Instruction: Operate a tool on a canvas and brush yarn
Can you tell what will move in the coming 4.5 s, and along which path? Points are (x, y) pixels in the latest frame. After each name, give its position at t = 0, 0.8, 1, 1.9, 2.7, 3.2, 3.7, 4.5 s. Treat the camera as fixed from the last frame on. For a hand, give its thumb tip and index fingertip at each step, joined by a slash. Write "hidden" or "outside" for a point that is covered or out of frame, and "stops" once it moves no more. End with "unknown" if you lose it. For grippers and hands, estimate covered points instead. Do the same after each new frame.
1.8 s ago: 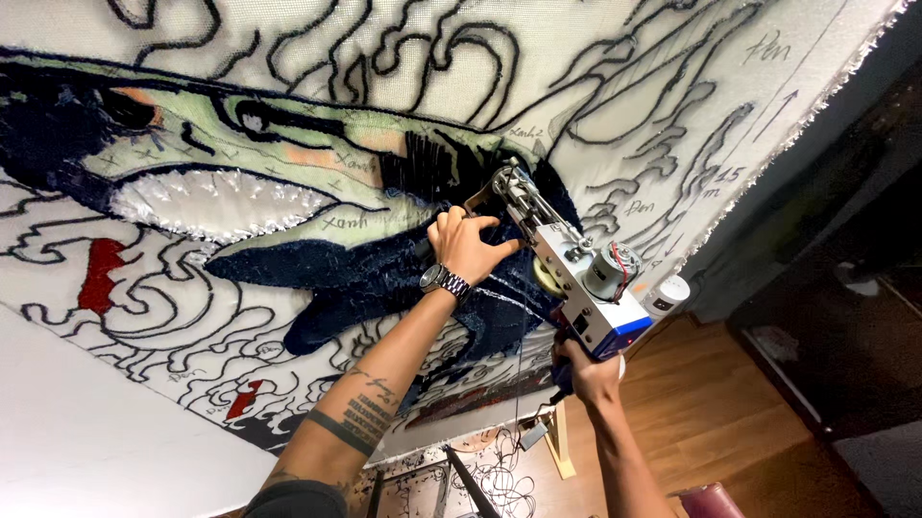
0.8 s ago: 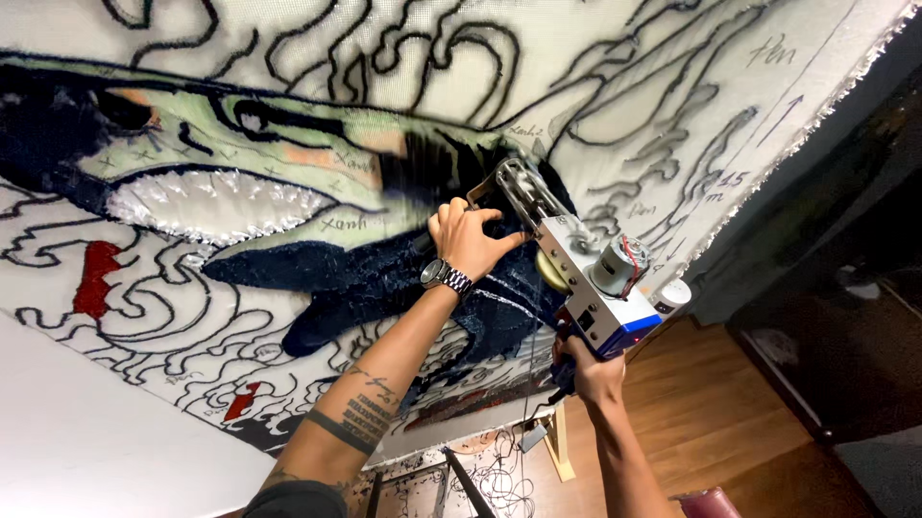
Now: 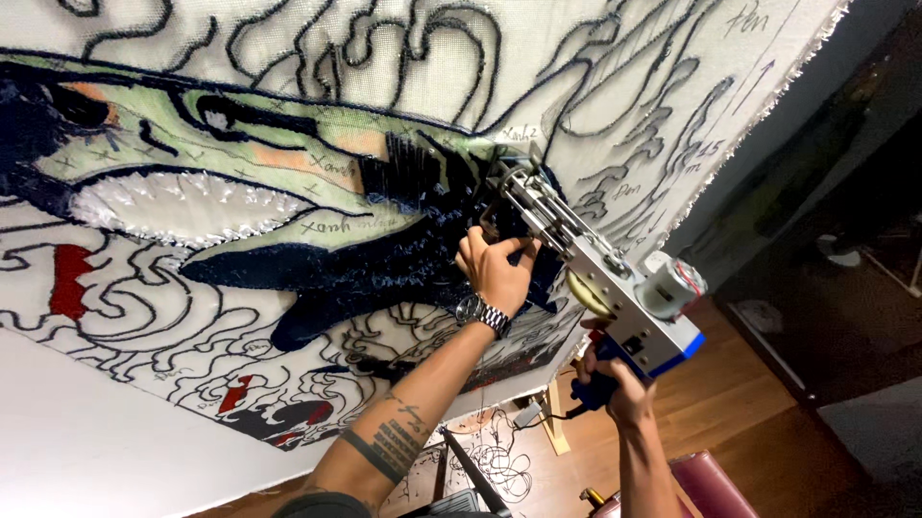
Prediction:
silver and blue tufting gun: (605, 278) (616, 308) (609, 303) (575, 277) (572, 257) (575, 258) (571, 258) (574, 247)
left hand: (538, 244)/(527, 243) (553, 275)/(545, 276) (544, 275)/(538, 276) (527, 261)/(522, 254) (511, 242)/(502, 237) (503, 241)/(493, 237) (505, 240)/(487, 226) (514, 230)/(489, 210)
right hand: (597, 362)/(593, 341) (616, 390)/(603, 364) (612, 382)/(605, 364) (581, 354)/(591, 350) (580, 337)/(582, 328) (558, 338)/(567, 323) (556, 334)/(556, 331) (549, 326)/(555, 328)

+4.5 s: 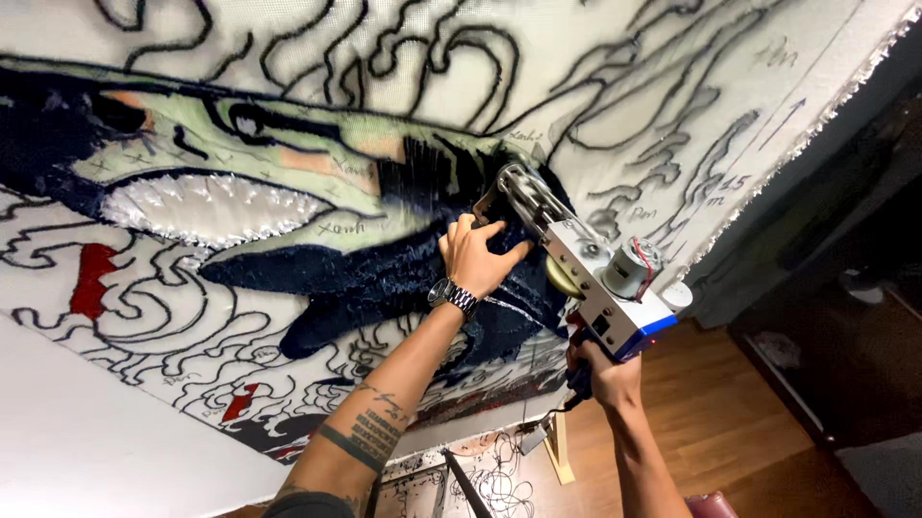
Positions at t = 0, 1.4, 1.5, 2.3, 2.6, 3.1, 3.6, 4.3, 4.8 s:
silver and blue tufting gun: (588, 268) (588, 261) (595, 265) (665, 334) (635, 332) (622, 316) (608, 305) (645, 336) (623, 312)
left hand: (528, 247)/(503, 226) (544, 246)/(525, 233) (552, 253)/(535, 238) (587, 290)/(576, 287) (566, 301)/(557, 299) (558, 289)/(550, 283) (553, 280)/(546, 275) (508, 234)/(511, 192) (495, 240)/(505, 203)
right hand: (560, 346)/(565, 348) (595, 337)/(611, 320) (596, 348)/(607, 336) (648, 427)/(637, 398) (626, 423)/(620, 403) (614, 405)/(608, 384) (597, 394)/(588, 368) (647, 418)/(641, 394) (616, 405)/(612, 383)

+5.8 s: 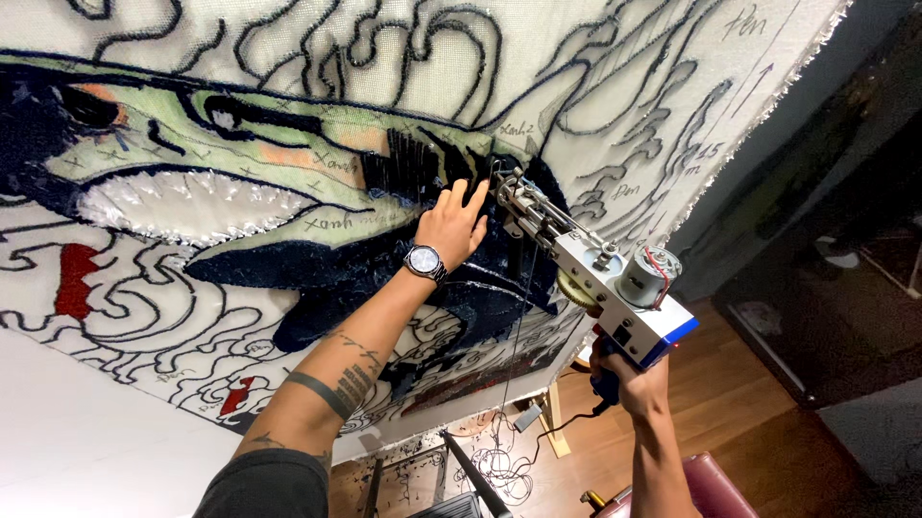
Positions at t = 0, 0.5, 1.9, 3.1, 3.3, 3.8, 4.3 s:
silver and blue tufting gun: (599, 275) (578, 277) (574, 263) (564, 277) (556, 273) (567, 274) (572, 262)
left hand: (482, 220)/(484, 183) (482, 219)/(483, 184) (480, 228)/(462, 245) (467, 221)/(439, 237) (464, 217)/(436, 232) (464, 215)/(437, 218) (469, 213)/(443, 218)
right hand: (594, 359)/(590, 343) (584, 361)/(583, 359) (564, 335)/(564, 319) (535, 343)/(539, 338) (540, 348)/(542, 348) (537, 342)/(528, 314) (547, 336)/(543, 317)

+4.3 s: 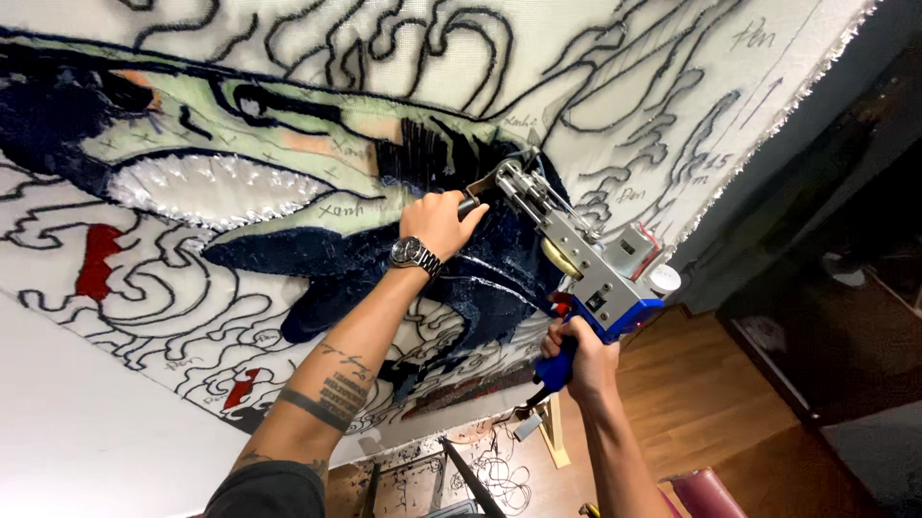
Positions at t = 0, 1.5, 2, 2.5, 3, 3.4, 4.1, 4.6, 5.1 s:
silver and blue tufting gun: (582, 259) (574, 247) (597, 250) (664, 295) (682, 300) (676, 297) (667, 297) (677, 305) (672, 305)
left hand: (483, 210)/(457, 215) (480, 200)/(456, 209) (525, 249)/(507, 225) (578, 257)/(569, 264) (570, 268)/(554, 268) (498, 240)/(509, 190) (558, 250)/(544, 223) (585, 275)/(587, 260) (604, 273)/(591, 268)
right hand: (556, 330)/(552, 312) (559, 319)/(560, 333) (583, 320)/(583, 317) (654, 371)/(646, 355) (666, 383)/(664, 355) (666, 376)/(664, 350) (660, 375)/(656, 350) (680, 383)/(659, 345) (670, 390)/(664, 371)

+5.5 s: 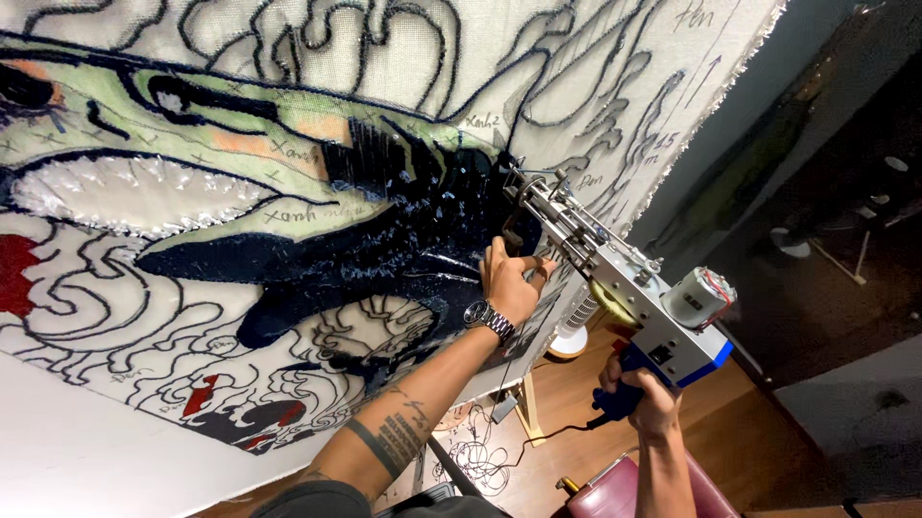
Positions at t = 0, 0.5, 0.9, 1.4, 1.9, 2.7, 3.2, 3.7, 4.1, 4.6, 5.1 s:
silver and blue tufting gun: (628, 288) (621, 288) (617, 281) (600, 268) (583, 254) (557, 242) (559, 240) (561, 232) (566, 233) (596, 260) (617, 292)
left hand: (551, 263)/(547, 264) (543, 267)/(540, 264) (550, 267)/(536, 259) (544, 260)/(521, 248) (529, 249)/(512, 238) (484, 221)/(476, 218) (489, 224)/(475, 207) (494, 218)/(478, 199) (516, 226)/(497, 202) (533, 235)/(525, 235) (549, 262)/(542, 263)
right hand: (625, 376)/(625, 351) (619, 372)/(618, 352) (615, 365)/(613, 344) (604, 338)/(599, 318) (574, 326)/(570, 309) (544, 316)/(551, 315) (547, 315)/(547, 312) (550, 307)/(547, 299) (552, 306)/(550, 302) (586, 329)/(583, 312) (608, 370)/(605, 348)

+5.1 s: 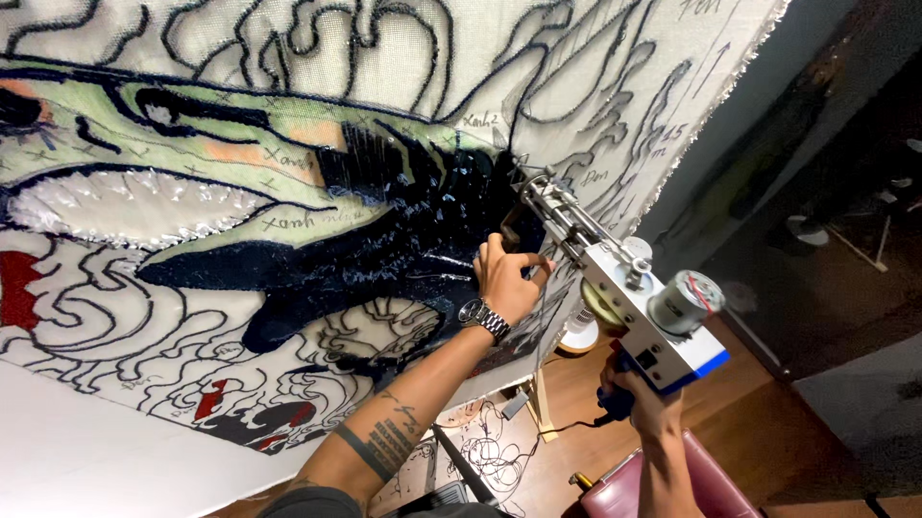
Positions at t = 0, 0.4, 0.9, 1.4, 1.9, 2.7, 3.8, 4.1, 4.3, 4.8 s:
silver and blue tufting gun: (624, 292) (601, 277) (590, 277) (599, 277) (594, 274) (568, 252) (558, 249) (558, 250) (558, 248) (565, 241)
left hand: (553, 262)/(546, 263) (537, 265)/(532, 261) (536, 265)/(530, 264) (539, 260)/(536, 259) (538, 259)/(534, 257) (502, 232)/(492, 230) (493, 228)/(481, 221) (495, 227)/(481, 217) (496, 226)/(478, 211) (502, 223)/(481, 203)
right hand: (616, 373)/(613, 350) (598, 356)/(594, 328) (595, 357)/(590, 342) (600, 353)/(589, 314) (597, 348)/(589, 317) (553, 328)/(556, 320) (554, 315)/(558, 318) (557, 319)/(560, 321) (552, 321)/(558, 322) (556, 312)/(556, 320)

